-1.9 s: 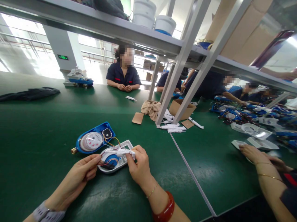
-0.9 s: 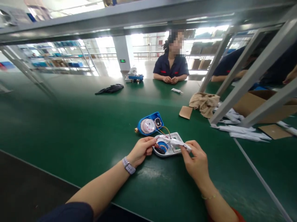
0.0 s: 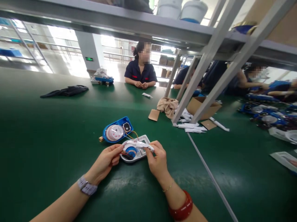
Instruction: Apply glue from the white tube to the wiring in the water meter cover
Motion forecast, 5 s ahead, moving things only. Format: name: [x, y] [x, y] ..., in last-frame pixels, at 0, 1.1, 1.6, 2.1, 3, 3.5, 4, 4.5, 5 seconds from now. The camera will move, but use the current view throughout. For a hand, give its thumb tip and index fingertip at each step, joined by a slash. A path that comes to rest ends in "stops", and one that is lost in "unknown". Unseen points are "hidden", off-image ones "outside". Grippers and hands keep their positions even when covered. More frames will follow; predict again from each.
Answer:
right hand: [147, 146]/[145, 151] [147, 147]/[146, 153] [148, 147]/[146, 151] [149, 147]/[147, 151] [145, 148]/[145, 151] [142, 150]/[139, 149] [141, 151]/[138, 150] [141, 149]/[140, 150] [141, 149]/[141, 150]

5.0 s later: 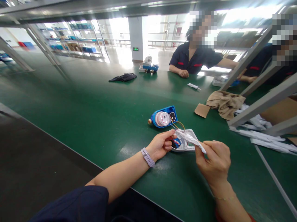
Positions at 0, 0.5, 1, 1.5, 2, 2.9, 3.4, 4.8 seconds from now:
white glue tube: [193, 140] [195, 140] [194, 139] [193, 140] [197, 139] [196, 139] [196, 138] [201, 143]
left hand: [175, 129]/[174, 134] [174, 129]/[174, 133] [174, 129]/[174, 134] [174, 130]/[174, 134] [174, 130]/[174, 134] [172, 129]/[173, 133] [172, 130]/[173, 133] [174, 138]/[172, 140]
right hand: [196, 143]/[196, 144] [196, 142]/[196, 143] [197, 143]/[197, 144] [196, 142]/[196, 144] [199, 142]/[200, 145] [198, 141]/[199, 144] [198, 141]/[198, 144] [202, 144]/[203, 147]

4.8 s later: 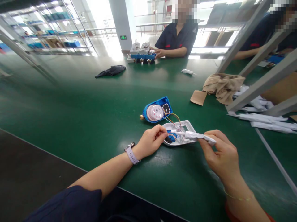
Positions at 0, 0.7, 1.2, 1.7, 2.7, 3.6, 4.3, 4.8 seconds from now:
white glue tube: [197, 136] [197, 132] [194, 131] [197, 132] [194, 136] [199, 132] [200, 129] [204, 131]
red and black meter wires: [170, 136] [169, 137] [168, 136] [169, 136] [170, 137] [169, 134] [180, 125] [184, 128]
left hand: [167, 134]/[166, 136] [166, 140]/[167, 143] [165, 139]/[166, 143] [166, 139]/[166, 143] [167, 140]/[167, 142] [167, 130]/[166, 132] [178, 115]/[176, 121] [181, 116]/[181, 121]
right hand: [199, 137]/[200, 141] [195, 131]/[199, 136] [192, 132]/[196, 137] [196, 131]/[199, 137] [196, 134]/[196, 140] [198, 132]/[197, 137] [203, 133]/[203, 138] [208, 133]/[208, 139]

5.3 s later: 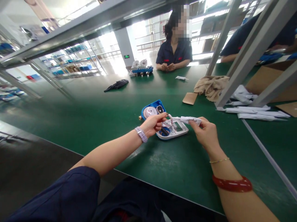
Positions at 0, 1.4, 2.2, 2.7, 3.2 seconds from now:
white glue tube: [188, 120] [206, 116] [222, 116] [218, 116] [220, 115]
blue water meter body: [152, 112] [153, 114] [158, 84] stops
white water meter cover: [172, 129] [168, 130] [170, 88] [171, 84] [171, 84]
left hand: [168, 113]/[166, 117] [150, 109]/[152, 115] [157, 85]/[155, 87] unknown
right hand: [189, 121]/[188, 124] [210, 116]/[204, 116] [225, 116]/[218, 117] [220, 115]/[214, 118] [222, 118]/[216, 117]

